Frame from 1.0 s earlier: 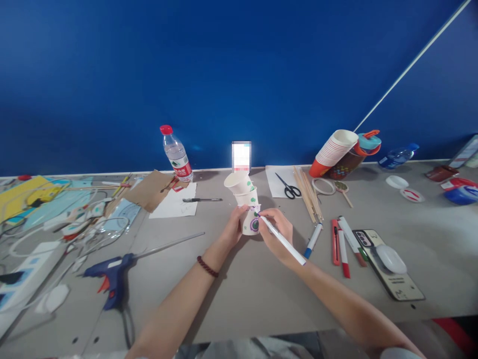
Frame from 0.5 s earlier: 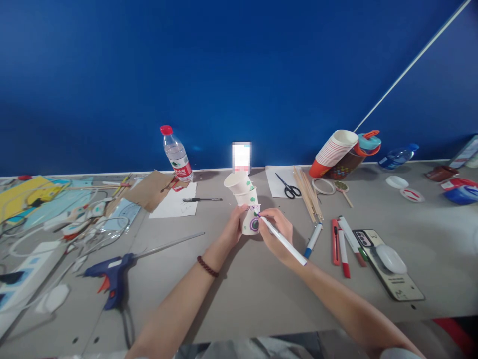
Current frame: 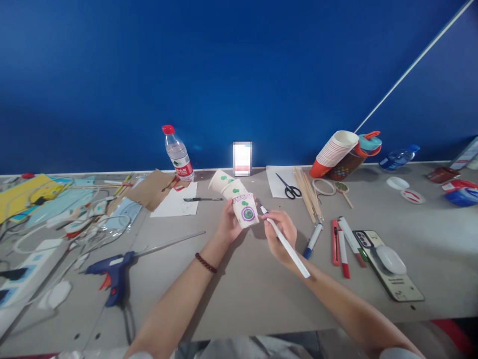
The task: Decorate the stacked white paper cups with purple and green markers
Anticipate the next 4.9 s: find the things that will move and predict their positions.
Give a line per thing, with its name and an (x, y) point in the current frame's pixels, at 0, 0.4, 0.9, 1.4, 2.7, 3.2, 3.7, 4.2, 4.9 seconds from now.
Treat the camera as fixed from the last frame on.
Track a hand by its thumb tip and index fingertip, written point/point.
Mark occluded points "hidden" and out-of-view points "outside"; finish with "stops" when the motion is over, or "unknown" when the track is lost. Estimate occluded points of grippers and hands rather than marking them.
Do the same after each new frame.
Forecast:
purple marker with white barrel: (285, 242) (282, 259) (277, 257) (277, 256) (277, 237) (274, 236) stops
left hand: (234, 197)/(248, 195) (226, 197)/(243, 192) (225, 198)/(242, 192) (224, 197)/(241, 191) (237, 199)/(249, 197) stops
right hand: (268, 223)/(265, 219) (266, 239)/(259, 234) (260, 236)/(251, 232) (259, 236)/(251, 234) (261, 221)/(258, 214) (260, 222)/(254, 214) stops

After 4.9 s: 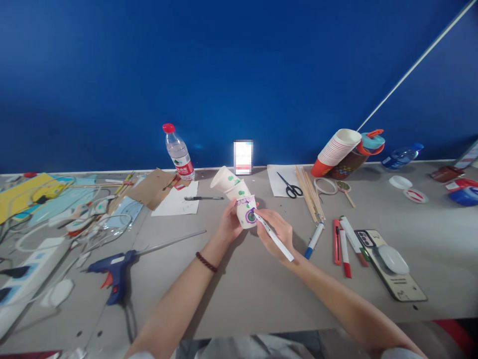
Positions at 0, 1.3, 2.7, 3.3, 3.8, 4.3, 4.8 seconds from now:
purple marker with white barrel: (273, 236) (272, 237) (273, 235) (271, 239) (273, 236) (272, 238) (281, 228)

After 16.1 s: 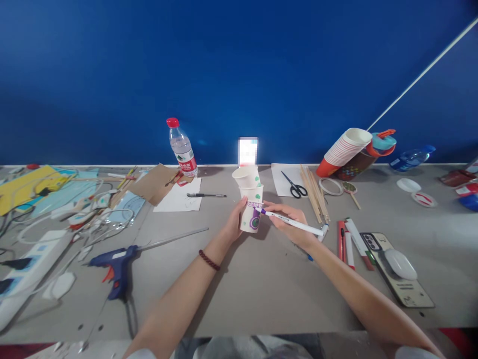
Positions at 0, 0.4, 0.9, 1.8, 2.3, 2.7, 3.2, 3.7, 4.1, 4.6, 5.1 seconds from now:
right hand: (269, 216)/(263, 212) (269, 216)/(263, 211) (269, 216)/(263, 211) (269, 216)/(263, 211) (268, 219)/(263, 214) (268, 219)/(261, 214) (265, 225)/(260, 219) (267, 220)/(261, 215) (267, 221)/(262, 217) (264, 223)/(258, 219) (264, 224)/(258, 220)

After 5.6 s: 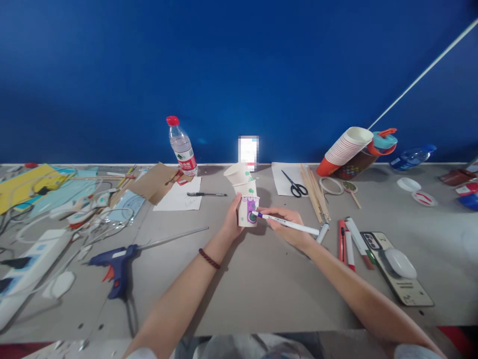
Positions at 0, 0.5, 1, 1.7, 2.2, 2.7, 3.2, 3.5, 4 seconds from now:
right hand: (266, 219)/(260, 215) (265, 227)/(258, 223) stops

